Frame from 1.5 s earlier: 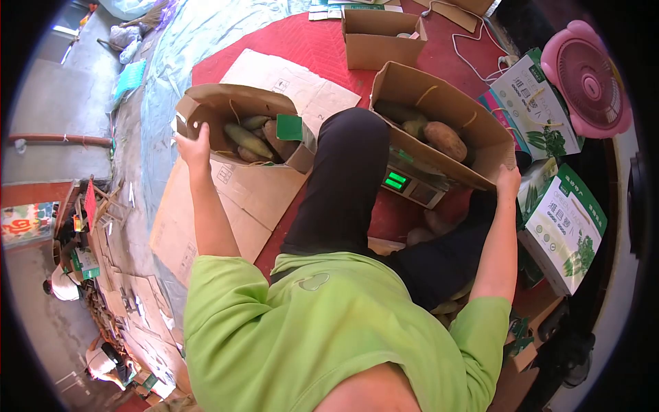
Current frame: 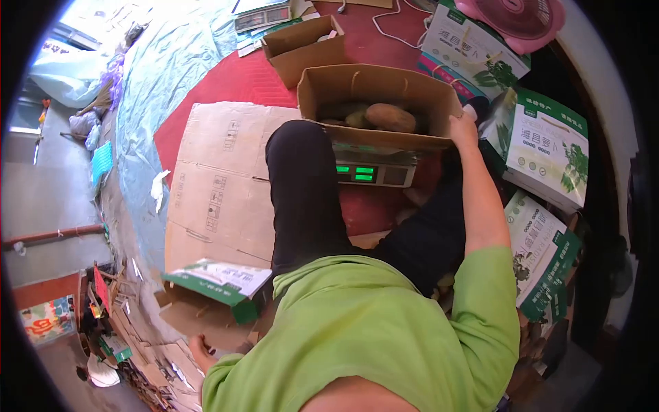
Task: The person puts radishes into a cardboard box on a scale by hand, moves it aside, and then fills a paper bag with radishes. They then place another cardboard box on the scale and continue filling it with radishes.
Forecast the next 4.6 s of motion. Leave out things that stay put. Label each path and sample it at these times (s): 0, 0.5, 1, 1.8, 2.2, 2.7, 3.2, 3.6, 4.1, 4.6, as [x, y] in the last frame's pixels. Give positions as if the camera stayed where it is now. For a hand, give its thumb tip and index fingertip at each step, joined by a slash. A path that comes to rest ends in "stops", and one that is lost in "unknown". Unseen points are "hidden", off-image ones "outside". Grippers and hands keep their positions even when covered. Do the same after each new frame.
green and white radish box with flap: [214, 301] [215, 308] [191, 303] hidden hidden hidden hidden hidden hidden hidden
open cardboard box of radishes: [377, 108] [377, 108] [377, 107] [323, 83] [221, 152] [226, 271] [227, 264] hidden hidden hidden
empty green and white radish box: [541, 252] [541, 252] [541, 252] [541, 252] [541, 252] [541, 252] [541, 252] [541, 252] [531, 252] [534, 269]
left hand: [200, 336]/[201, 339] [169, 325]/[165, 319] [275, 109]/[267, 121] [238, 113]/[236, 116] [163, 197]/[162, 197] [165, 212]/[165, 210] [173, 194]/[175, 189] [235, 129]/[236, 118] [376, 121]/[384, 113] [383, 128]/[391, 122]
right hand: [451, 116]/[458, 115] [451, 116]/[457, 115] [453, 116]/[460, 118] [405, 62]/[411, 67] [279, 126]/[282, 123] [246, 226]/[245, 222] [415, 113]/[417, 111] [552, 244]/[559, 246] [527, 295]/[528, 300] [578, 291]/[575, 299]

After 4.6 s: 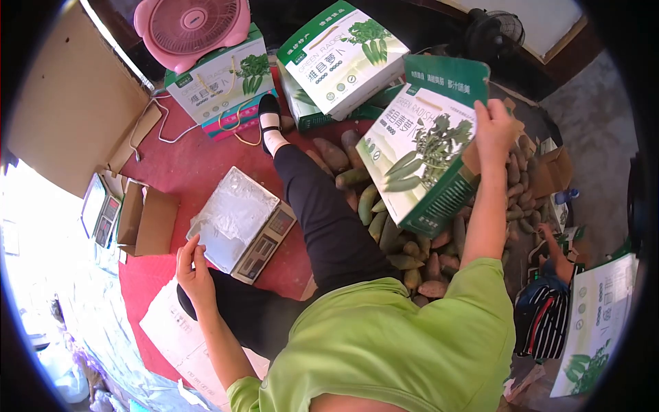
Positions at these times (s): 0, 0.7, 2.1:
empty green and white radish box: [422, 149] [209, 134] [191, 204]
left hand: [199, 247]/[198, 237] [177, 248]/[171, 233] [179, 236]/[172, 224]
right hand: [476, 105]/[484, 112] [215, 53]/[226, 52] [389, 51]/[409, 31]

